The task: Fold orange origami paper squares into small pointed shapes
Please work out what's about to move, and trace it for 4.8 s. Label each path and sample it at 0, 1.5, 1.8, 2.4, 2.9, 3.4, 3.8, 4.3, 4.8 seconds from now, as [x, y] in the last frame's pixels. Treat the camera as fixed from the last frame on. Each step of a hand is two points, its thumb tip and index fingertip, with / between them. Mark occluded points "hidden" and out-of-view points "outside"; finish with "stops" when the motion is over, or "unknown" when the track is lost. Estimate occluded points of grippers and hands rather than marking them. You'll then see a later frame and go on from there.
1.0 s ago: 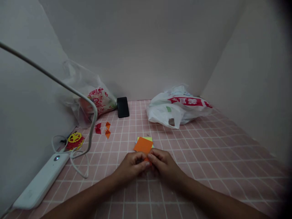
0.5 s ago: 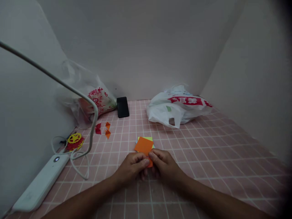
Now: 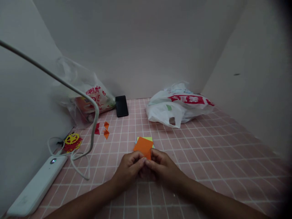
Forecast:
left hand: [148, 157]/[144, 166] [148, 159]/[144, 158] [149, 159]/[144, 161] [148, 158]/[146, 158] [146, 155]/[144, 159] [147, 160]/[148, 160] [147, 161]/[150, 163] [144, 158]/[146, 161] [143, 159]/[144, 162]
right hand: [146, 158]/[151, 165] [149, 158]/[151, 161] [149, 159]/[151, 159] [150, 157]/[148, 159] [150, 159]/[148, 162] [153, 156]/[152, 159] [150, 155]/[151, 161] [149, 159]/[148, 158] [148, 162]/[152, 163]

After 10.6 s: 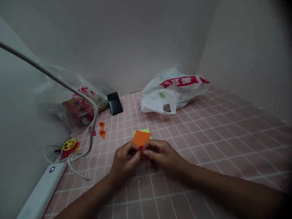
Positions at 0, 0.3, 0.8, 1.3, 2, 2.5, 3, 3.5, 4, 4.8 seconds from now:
right hand: [143, 153]/[145, 156] [143, 152]/[144, 157] [145, 153]/[146, 158] [148, 153]/[148, 157] [149, 153]/[148, 158] [146, 152]/[146, 157] [146, 151]/[146, 155] [146, 152]/[145, 155] [143, 153]/[144, 155] [142, 151]/[145, 154]

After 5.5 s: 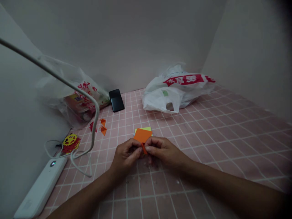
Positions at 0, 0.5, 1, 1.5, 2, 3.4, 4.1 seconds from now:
left hand: [142, 149]/[142, 151] [142, 149]/[142, 151] [142, 149]/[142, 151] [142, 150]/[142, 153] [141, 149]/[142, 152] [144, 146]/[146, 147] [145, 150]/[146, 149]
right hand: [144, 148]/[146, 152] [144, 147]/[147, 152] [144, 147]/[147, 152] [146, 149]/[147, 154] [149, 147]/[153, 150] [149, 151]/[155, 157] [149, 154]/[156, 160]

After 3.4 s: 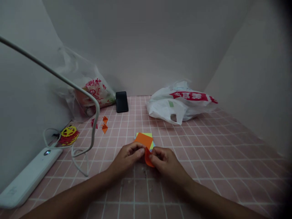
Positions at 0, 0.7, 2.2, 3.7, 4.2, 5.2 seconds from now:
left hand: [146, 150]/[147, 151] [146, 154]/[147, 153] [145, 151]/[145, 152] [145, 154]/[144, 152] stops
right hand: [149, 156]/[155, 163] [149, 159]/[156, 166] [144, 151]/[149, 159] [145, 152]/[148, 159] [144, 154]/[148, 160] [145, 156]/[150, 162]

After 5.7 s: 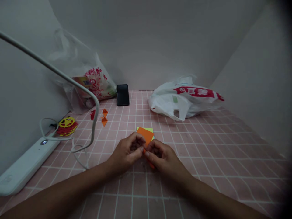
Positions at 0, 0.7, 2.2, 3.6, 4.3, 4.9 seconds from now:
folded orange origami paper: [148, 156] [148, 157] [148, 157] [146, 161] [143, 160] [145, 154]
left hand: [143, 149]/[145, 145] [147, 147]/[144, 145] [147, 148]/[143, 148] [146, 151]/[144, 152] [145, 152]/[145, 152] [142, 143]/[142, 142]
right hand: [144, 152]/[148, 155] [145, 150]/[150, 155] [146, 150]/[150, 156] [146, 151]/[148, 157] [146, 151]/[149, 154] [151, 142]/[153, 147]

